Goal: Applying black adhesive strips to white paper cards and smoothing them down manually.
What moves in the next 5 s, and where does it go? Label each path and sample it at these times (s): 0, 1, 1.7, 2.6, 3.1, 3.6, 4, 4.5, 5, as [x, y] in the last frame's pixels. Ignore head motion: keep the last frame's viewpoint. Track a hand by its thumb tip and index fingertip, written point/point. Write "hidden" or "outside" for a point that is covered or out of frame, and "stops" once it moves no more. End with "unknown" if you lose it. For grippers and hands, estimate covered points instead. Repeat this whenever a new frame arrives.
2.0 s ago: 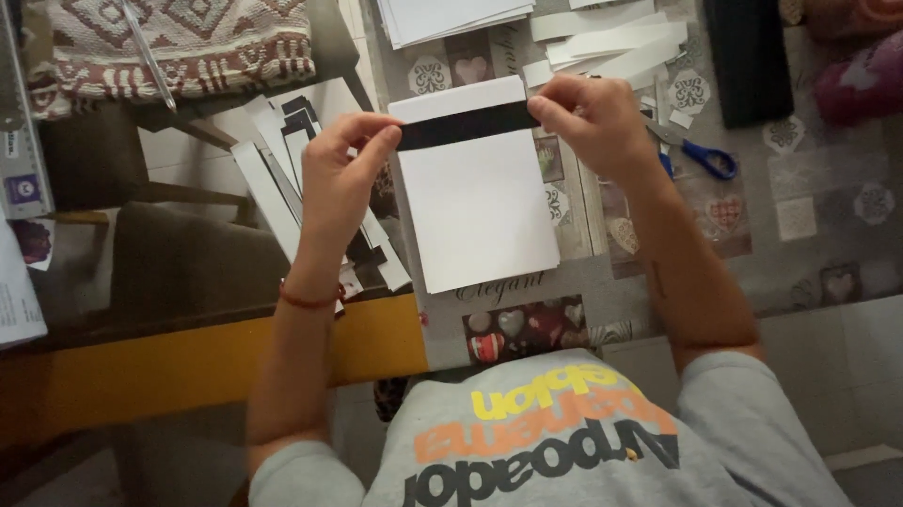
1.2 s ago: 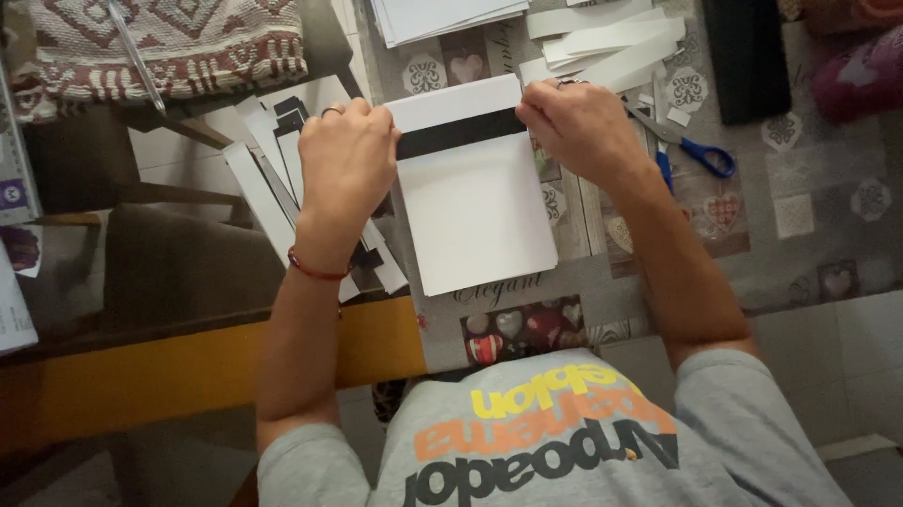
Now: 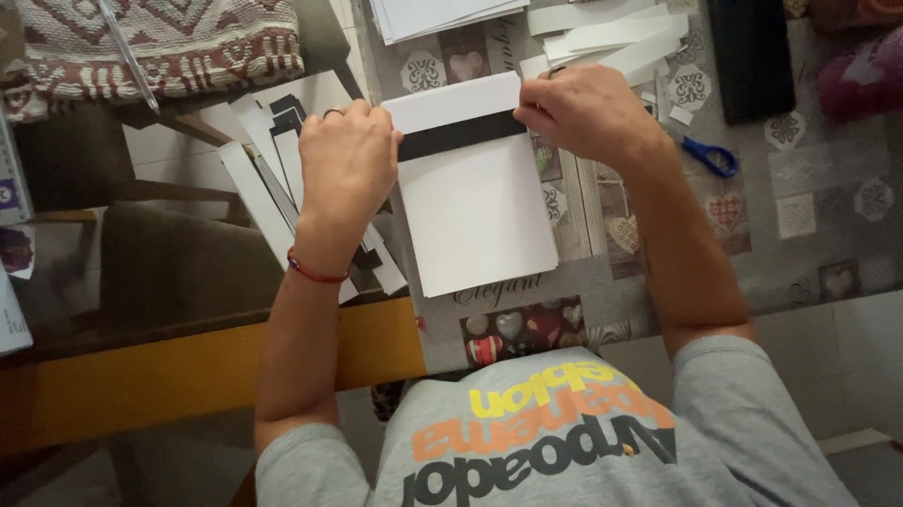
left hand: [398, 134]/[380, 135] [400, 136]/[382, 140] [402, 136]/[382, 139] [400, 136]/[384, 140] [401, 136]/[381, 139] [400, 136]/[381, 141] [403, 136]/[382, 140] [402, 140]/[365, 130] [471, 200]/[455, 144]
right hand: [519, 110]/[541, 116] [519, 113]/[543, 123] [518, 114]/[540, 116] [518, 115]/[542, 120] [517, 114]/[542, 121] [517, 114]/[540, 123] [517, 115]/[541, 121] [518, 117]/[540, 124] [446, 218]/[448, 144]

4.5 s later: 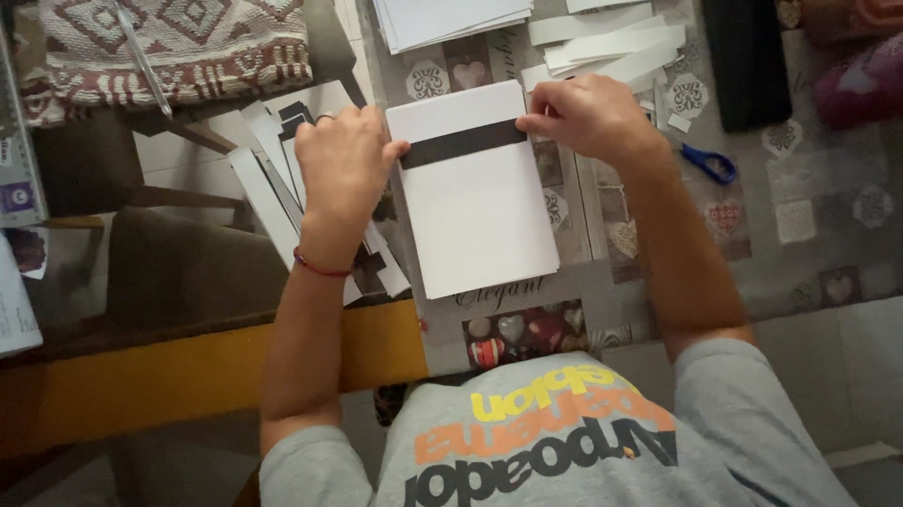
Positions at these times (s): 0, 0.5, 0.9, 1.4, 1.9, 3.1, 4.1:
black adhesive strip: [463, 144] [460, 144] [460, 144] [460, 144] [460, 144] [451, 165] outside
white paper card: [473, 190] [473, 190] [473, 190] [473, 190] [473, 190] [460, 195] outside
left hand: [406, 145]/[371, 136] [473, 204]/[458, 149] [480, 217]/[434, 147] [477, 214]/[434, 144] [474, 217]/[415, 141] [371, 158]/[383, 176] [284, 138]/[308, 140]
right hand: [520, 124]/[541, 130] [448, 221]/[451, 149] [458, 222]/[481, 134] [466, 216]/[505, 125] [464, 216]/[482, 130] [483, 268]/[491, 261] outside

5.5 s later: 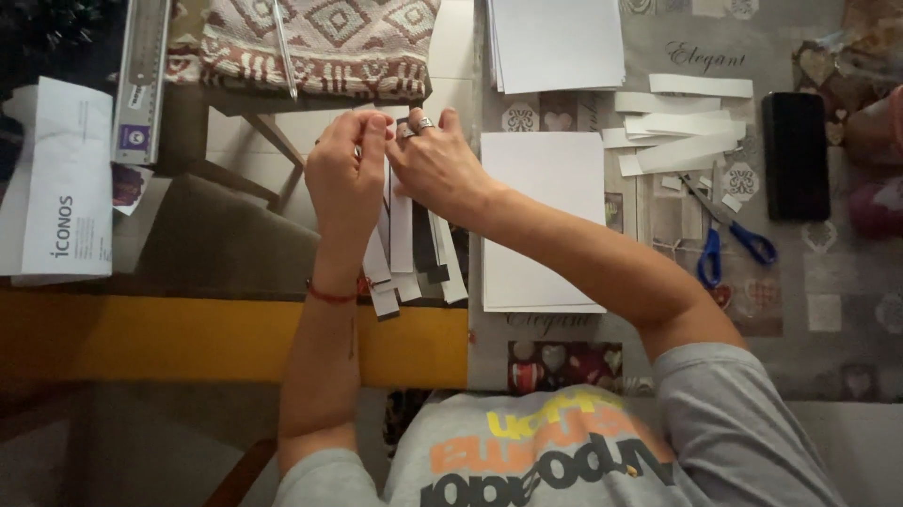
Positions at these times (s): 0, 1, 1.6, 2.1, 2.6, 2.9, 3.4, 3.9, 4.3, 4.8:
adhesive strip with white backing: [401, 211] [407, 213] [406, 211] [407, 210] [407, 211] [459, 145] [607, 140] [557, 182] [584, 175] [565, 160]
left hand: [376, 116]/[385, 118] [389, 121]/[394, 120] [404, 216]/[385, 131] [413, 236]/[395, 145] [415, 233]/[394, 146] [439, 179]/[450, 171] [523, 164]/[533, 160] [532, 174]/[549, 172] [553, 196]/[578, 168] [500, 149]/[504, 143]
right hand: [400, 187]/[396, 149] [411, 183]/[417, 144] [418, 165]/[419, 135] [426, 150]/[420, 150] [407, 162]/[410, 153] [489, 113]/[486, 113] [673, 123]/[675, 105] [564, 195]/[563, 186] [583, 186]/[575, 174] [632, 178]/[625, 178]

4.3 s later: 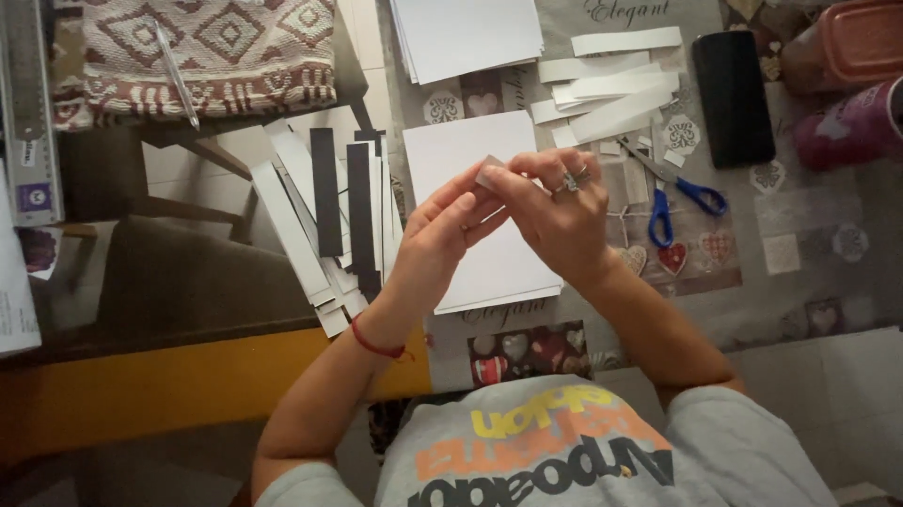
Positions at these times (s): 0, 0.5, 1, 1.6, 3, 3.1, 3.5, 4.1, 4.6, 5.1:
adhesive strip with white backing: [490, 172] [478, 154] [476, 162] [477, 164] [477, 163] [477, 164] [477, 163] [514, 163] [514, 163] [504, 171]
left hand: [467, 197]/[491, 162] [408, 154]/[415, 145] [413, 171]/[400, 184] [428, 204]/[406, 143] [446, 200]/[412, 149] [445, 198]/[411, 149] [443, 209]/[429, 155] [448, 186]/[444, 180] [451, 194]/[472, 179] [445, 189]/[465, 183]
right hand: [495, 181]/[484, 170] [558, 158]/[552, 159] [537, 141]/[540, 150] [544, 142]/[542, 153] [539, 149]/[538, 159] [539, 148]/[539, 159] [542, 152]/[545, 153] [592, 146]/[587, 155] [667, 235]/[693, 199] [680, 225]/[694, 216]

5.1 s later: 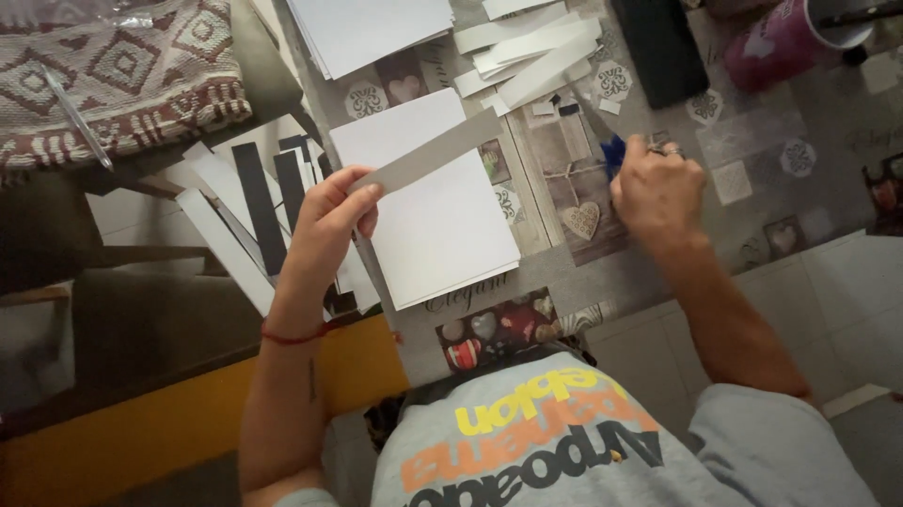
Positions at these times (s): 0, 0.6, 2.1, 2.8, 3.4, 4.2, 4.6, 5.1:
adhesive strip with white backing: [430, 156] [435, 160] [440, 164] [403, 141] [406, 154] stops
blue-handled scissors: [604, 138] [530, 194] [529, 185] [600, 117] [590, 110] stops
left hand: [373, 186]/[394, 176] [379, 190]/[399, 180] [392, 195]/[403, 168] [357, 180]/[367, 151] [357, 179]/[366, 171] [380, 220]/[342, 146] [379, 221]/[356, 173] [380, 222]/[346, 168]
right hand: [627, 177]/[638, 166] [533, 246]/[527, 216] [526, 235]/[528, 222] [588, 174]/[621, 150] [509, 119]/[503, 85] [462, 129]/[459, 123] [481, 121]/[477, 117] [467, 135]/[464, 126]

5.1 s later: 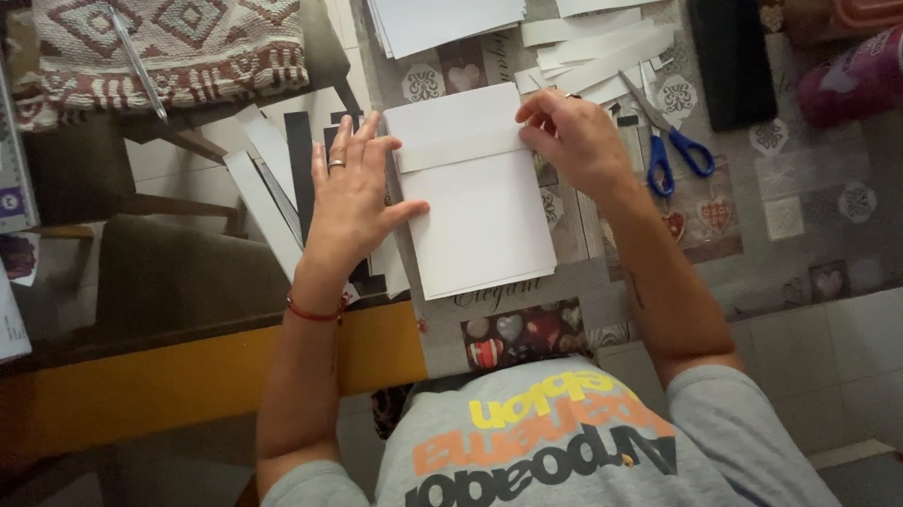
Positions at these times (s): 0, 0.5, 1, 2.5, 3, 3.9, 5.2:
left hand: [424, 208]/[398, 150] [426, 208]/[391, 171] [425, 208]/[391, 177] [425, 209]/[397, 165] [427, 209]/[392, 171] stops
right hand: [524, 132]/[523, 121] [530, 128]/[526, 118] [532, 121]/[527, 118] [523, 154]/[522, 128] [528, 153]/[526, 134] stops

